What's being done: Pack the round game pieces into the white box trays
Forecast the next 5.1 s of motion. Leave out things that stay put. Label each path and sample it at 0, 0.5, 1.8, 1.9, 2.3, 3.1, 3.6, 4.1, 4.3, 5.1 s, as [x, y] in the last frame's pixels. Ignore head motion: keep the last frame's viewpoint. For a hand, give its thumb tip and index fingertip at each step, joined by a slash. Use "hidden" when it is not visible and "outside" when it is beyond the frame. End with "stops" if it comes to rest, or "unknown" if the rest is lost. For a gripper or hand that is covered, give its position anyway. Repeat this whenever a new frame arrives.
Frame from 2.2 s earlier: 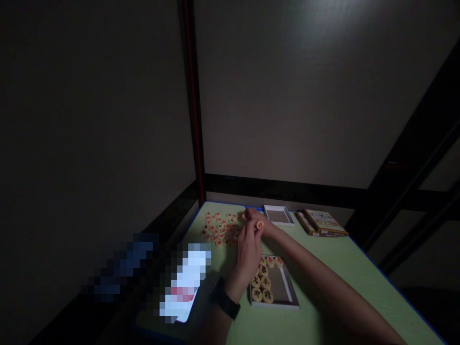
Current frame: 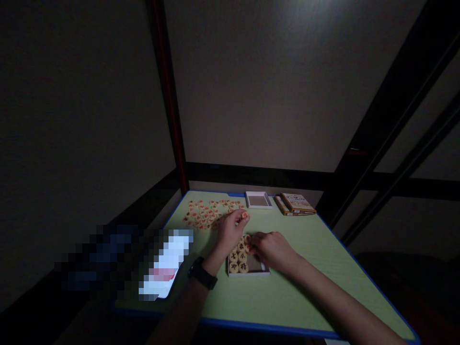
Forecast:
left hand: [245, 218]/[246, 214] [251, 226]/[250, 217] [238, 224]/[244, 223] [238, 224]/[244, 223] [239, 224]/[243, 226] [250, 227]/[252, 226] [237, 223]/[235, 223] [241, 227]/[247, 235] [242, 228]/[248, 236] [242, 222]/[243, 223]
right hand: [252, 250]/[250, 246] [258, 233]/[252, 220] [253, 251]/[246, 244] [253, 252]/[246, 244] [260, 237]/[255, 231] [240, 211]/[234, 212] [231, 209]/[223, 208] [235, 208]/[228, 207] [237, 208]/[229, 207] [210, 209]/[206, 212]

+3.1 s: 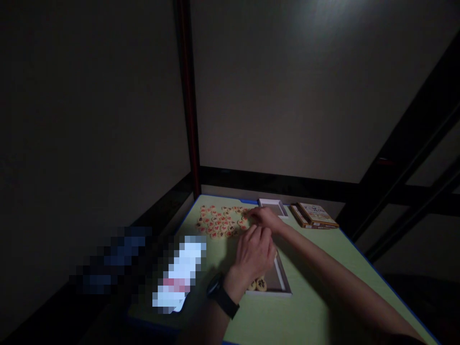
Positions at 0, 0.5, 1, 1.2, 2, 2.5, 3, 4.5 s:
round wooden chess piece, red character: hidden hidden hidden hidden hidden hidden [205, 220] [274, 239]
left hand: [267, 239]/[269, 238] [252, 234]/[249, 233] [256, 238]/[262, 247] [258, 239]/[263, 248] [260, 233]/[260, 234] [258, 230]/[260, 235] [256, 228]/[259, 234] [274, 232]/[270, 237]
right hand: [254, 219]/[247, 220] [245, 217]/[235, 215] [248, 216]/[241, 214] [250, 216]/[241, 214] [222, 215]/[218, 218] [217, 213]/[214, 215] [208, 221]/[203, 225] [277, 245]/[272, 234]

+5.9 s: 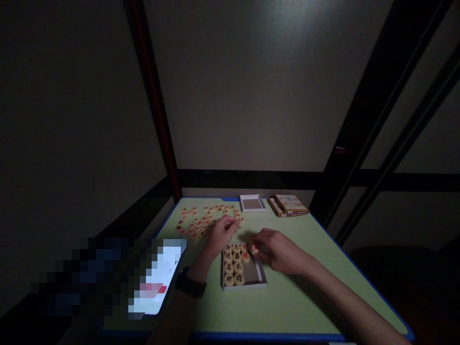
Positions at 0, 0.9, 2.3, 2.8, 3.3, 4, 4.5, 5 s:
left hand: [240, 223]/[238, 225] [241, 234]/[242, 240] [250, 258]/[248, 252] [252, 262]/[253, 251] [245, 243]/[245, 241] [237, 234]/[235, 243] [236, 231]/[237, 241] [224, 222]/[227, 233]
right hand: [259, 252]/[251, 246] [257, 262]/[251, 257] [260, 258]/[256, 255] [246, 223]/[245, 224] [221, 220]/[221, 221] unknown

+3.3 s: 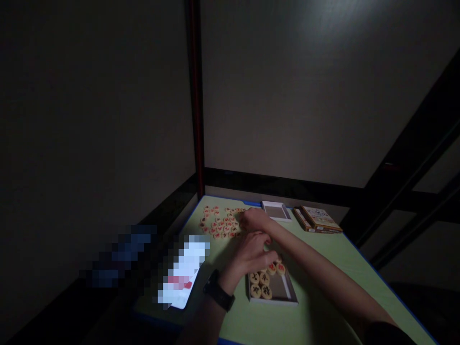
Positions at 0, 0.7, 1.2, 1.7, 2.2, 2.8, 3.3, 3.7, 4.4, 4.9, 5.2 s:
left hand: [273, 254]/[273, 252] [269, 244]/[267, 253] [269, 241]/[269, 251] [255, 228]/[257, 241] [255, 231]/[258, 238] [257, 233]/[260, 239] [258, 235]/[260, 238] [259, 235]/[261, 240] stops

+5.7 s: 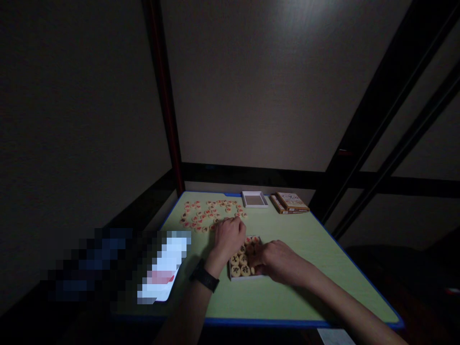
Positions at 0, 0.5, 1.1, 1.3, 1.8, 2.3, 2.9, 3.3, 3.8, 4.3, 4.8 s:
round wooden chess piece, red character: [253, 268] [254, 268] [255, 260] stops
round wooden chess piece, red character: hidden hidden hidden hidden hidden hidden hidden hidden hidden [232, 211] [240, 224]
left hand: [239, 223]/[241, 228] [239, 223]/[241, 228] [239, 223]/[241, 227] [239, 223]/[241, 228] [239, 223]/[240, 228] [238, 222]/[240, 225] [244, 229]/[246, 237] [243, 228]/[245, 235] [221, 222]/[225, 220] [228, 223]/[230, 223] [239, 225]/[244, 220]
right hand: [258, 269]/[257, 275] [261, 265]/[260, 272] [260, 259]/[255, 257] [257, 255]/[252, 253] [258, 259]/[255, 259] [265, 254]/[259, 253] [260, 212]/[252, 212] [244, 212]/[241, 212] [241, 213]/[239, 218] [235, 214]/[232, 216] [245, 213]/[245, 214]

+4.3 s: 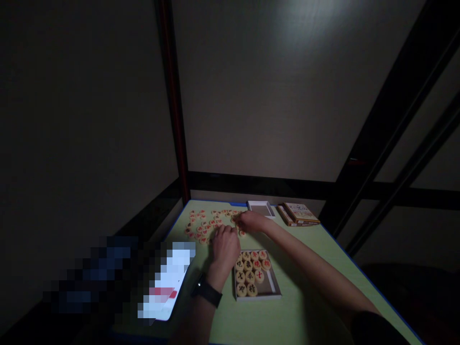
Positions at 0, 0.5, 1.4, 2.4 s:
round wooden chess piece, red character: [238, 221] [246, 236] [268, 276] [268, 276]
left hand: [233, 236]/[236, 234] [245, 238]/[250, 233] [242, 238]/[246, 235] [231, 233]/[234, 223]
right hand: [241, 225]/[238, 227] [251, 225]/[251, 225] [266, 287]/[268, 281] [255, 246]/[254, 247]

